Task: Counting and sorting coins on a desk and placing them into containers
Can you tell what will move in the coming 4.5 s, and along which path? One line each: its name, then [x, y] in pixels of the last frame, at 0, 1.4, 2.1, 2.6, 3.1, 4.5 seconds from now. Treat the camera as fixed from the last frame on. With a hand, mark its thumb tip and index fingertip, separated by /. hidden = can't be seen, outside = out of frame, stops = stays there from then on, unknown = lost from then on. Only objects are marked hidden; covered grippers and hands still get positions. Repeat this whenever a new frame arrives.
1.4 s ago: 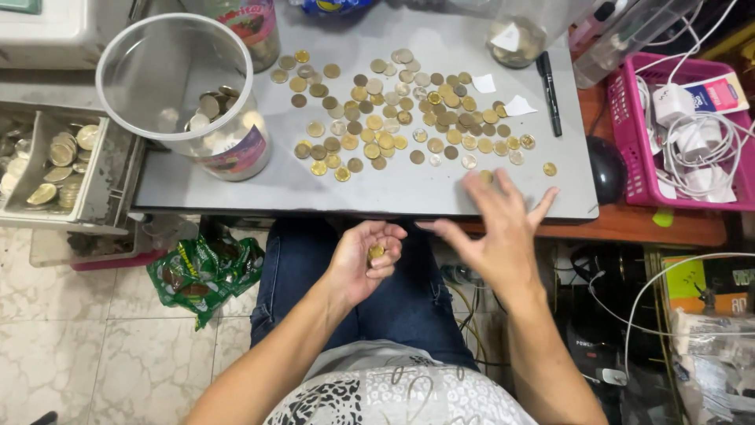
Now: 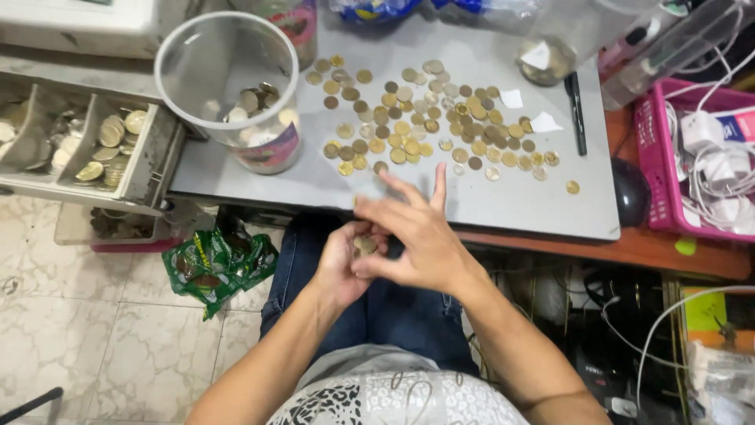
handful of brass coins: [363, 246] [368, 243] [374, 252] [374, 251] [379, 252] [381, 258]
left hand: [373, 220]/[386, 223] [371, 218]/[384, 225] [377, 224]/[399, 231] [374, 223]/[396, 232] [384, 226]/[404, 233] [390, 232]/[409, 243]
right hand: [351, 271]/[351, 209] [389, 225]/[400, 170] [395, 240]/[413, 188] [382, 260]/[395, 194] [405, 212]/[438, 154] [438, 210]/[485, 150]

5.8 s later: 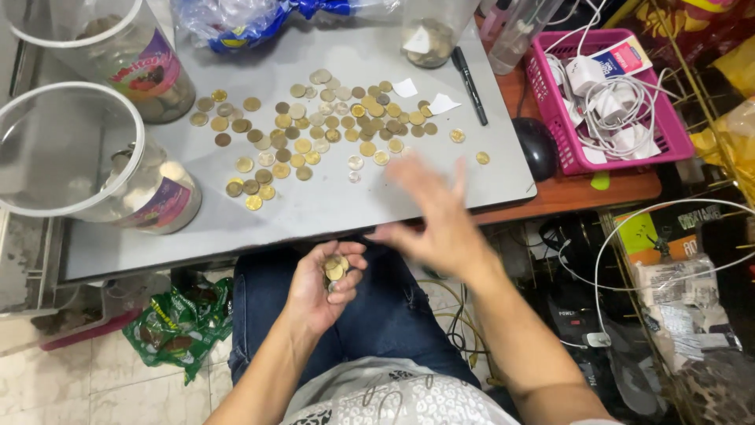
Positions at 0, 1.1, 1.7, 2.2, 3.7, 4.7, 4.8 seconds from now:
handful of brass coins: [335, 269] [334, 261] [314, 266] [311, 266] [276, 272] [266, 278] [267, 273]
left hand: [336, 242]/[360, 246] [335, 239]/[355, 242] [313, 240]/[332, 241] [309, 239]/[327, 243] [272, 247]/[292, 243] [261, 247]/[279, 247] [261, 247]/[281, 243]
right hand: [372, 237]/[385, 171] [343, 229]/[348, 171] [316, 280]/[306, 232] [301, 237]/[297, 180] [269, 247]/[263, 192] [258, 311]/[235, 262] [252, 292]/[228, 233]

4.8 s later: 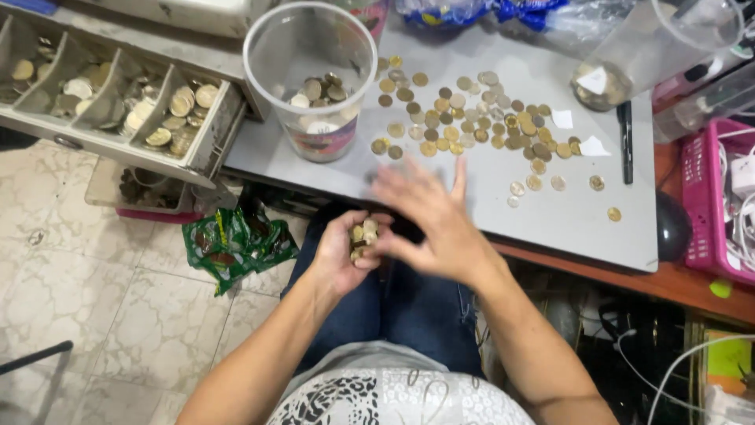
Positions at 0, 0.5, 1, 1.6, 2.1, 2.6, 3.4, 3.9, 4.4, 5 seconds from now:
handful of brass coins: [363, 237] [355, 239] [362, 241] [381, 246] [382, 245] [383, 244] [386, 246] [389, 250] [404, 253] [407, 254]
left hand: [368, 213]/[386, 217] [359, 213]/[377, 219] [366, 216]/[385, 222] [387, 219]/[407, 229] [389, 218]/[408, 228] [389, 221]/[408, 230] [394, 221]/[415, 229] [399, 223]/[420, 233] [413, 229]/[436, 236] [417, 230]/[440, 238]
right hand: [371, 251]/[371, 190] [360, 262]/[358, 197] [410, 216]/[438, 150] [397, 248]/[403, 180] [413, 206]/[439, 146] [403, 246]/[405, 197] [408, 200]/[418, 137] [426, 209]/[457, 145] [423, 270]/[433, 199] [460, 204]/[490, 154]

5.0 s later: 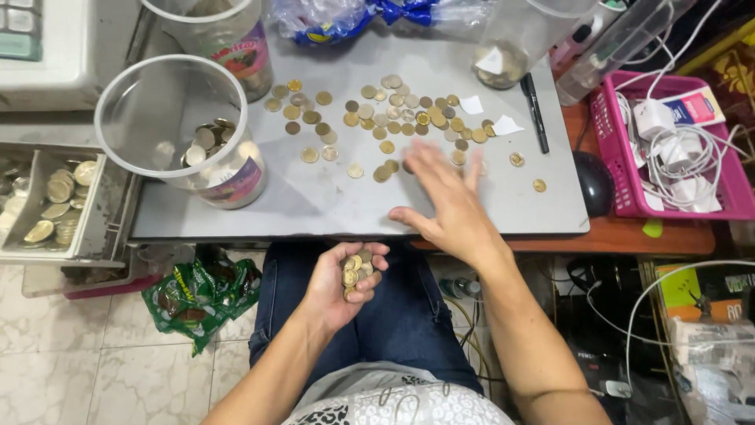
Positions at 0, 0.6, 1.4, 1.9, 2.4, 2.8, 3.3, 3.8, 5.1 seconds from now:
pointed white paper scrap: [506, 125] [506, 125] [506, 125] [506, 125] [506, 125] [506, 125] [506, 125] [506, 125] [532, 118]
right hand: [385, 214]/[404, 157] [384, 285]/[376, 237] [394, 222]/[400, 183] [367, 237]/[376, 173] [358, 286]/[355, 221] [366, 272]/[361, 221] [358, 202]/[369, 141] [364, 197]/[379, 141] [420, 175]/[455, 132]

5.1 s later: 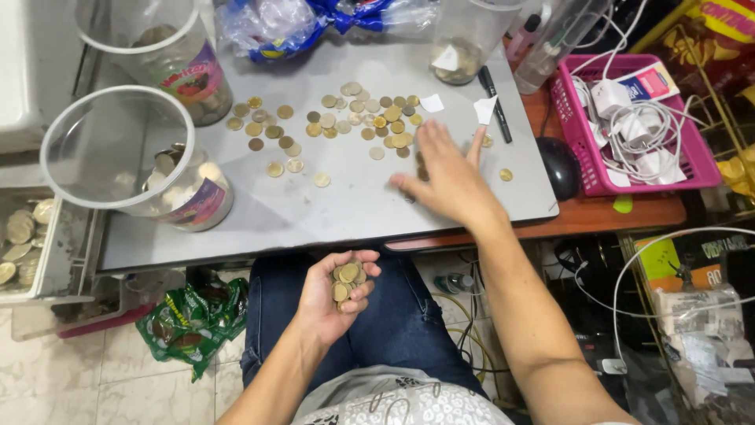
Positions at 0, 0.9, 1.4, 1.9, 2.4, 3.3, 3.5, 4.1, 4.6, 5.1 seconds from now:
left hand: [351, 254]/[375, 253] [352, 248]/[376, 247] [349, 247]/[371, 246] [343, 245]/[359, 247] [343, 246]/[364, 243] [343, 249]/[371, 244] [345, 248]/[373, 243] [347, 249]/[375, 243] [348, 252]/[375, 247] [354, 258]/[377, 256]
right hand: [386, 178]/[417, 132] [369, 295]/[359, 229] [369, 303]/[355, 228] [363, 319]/[336, 251] [362, 250]/[360, 180] [347, 204]/[358, 146] [361, 279]/[348, 224] [372, 193]/[384, 133] [380, 191]/[392, 135] [496, 31]/[495, 20]

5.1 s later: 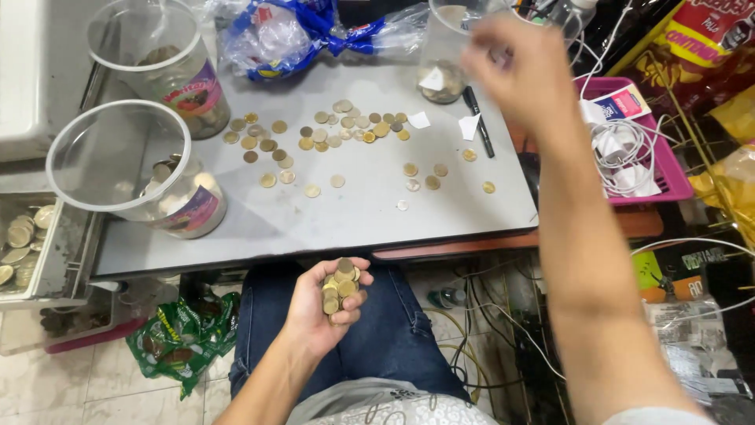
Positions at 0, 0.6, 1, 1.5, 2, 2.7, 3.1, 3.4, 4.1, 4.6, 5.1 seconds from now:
handful of brass coins: [340, 286] [344, 152] [396, 0] outside outside [438, 75] stops
white paper slip marked 10: [432, 79] hidden hidden hidden hidden [470, 136] stops
left hand: [341, 265]/[363, 263] [345, 113]/[370, 123] outside outside outside unknown
right hand: [469, 52]/[468, 42] [436, 72]/[432, 61] [435, 70]/[444, 52] [446, 70]/[439, 71] [478, 22]/[446, 35] [465, 124]/[449, 115] [378, 156]/[365, 126] [377, 162]/[361, 134] [421, 187]/[415, 158] [342, 287]/[324, 248] [351, 245]/[353, 188]

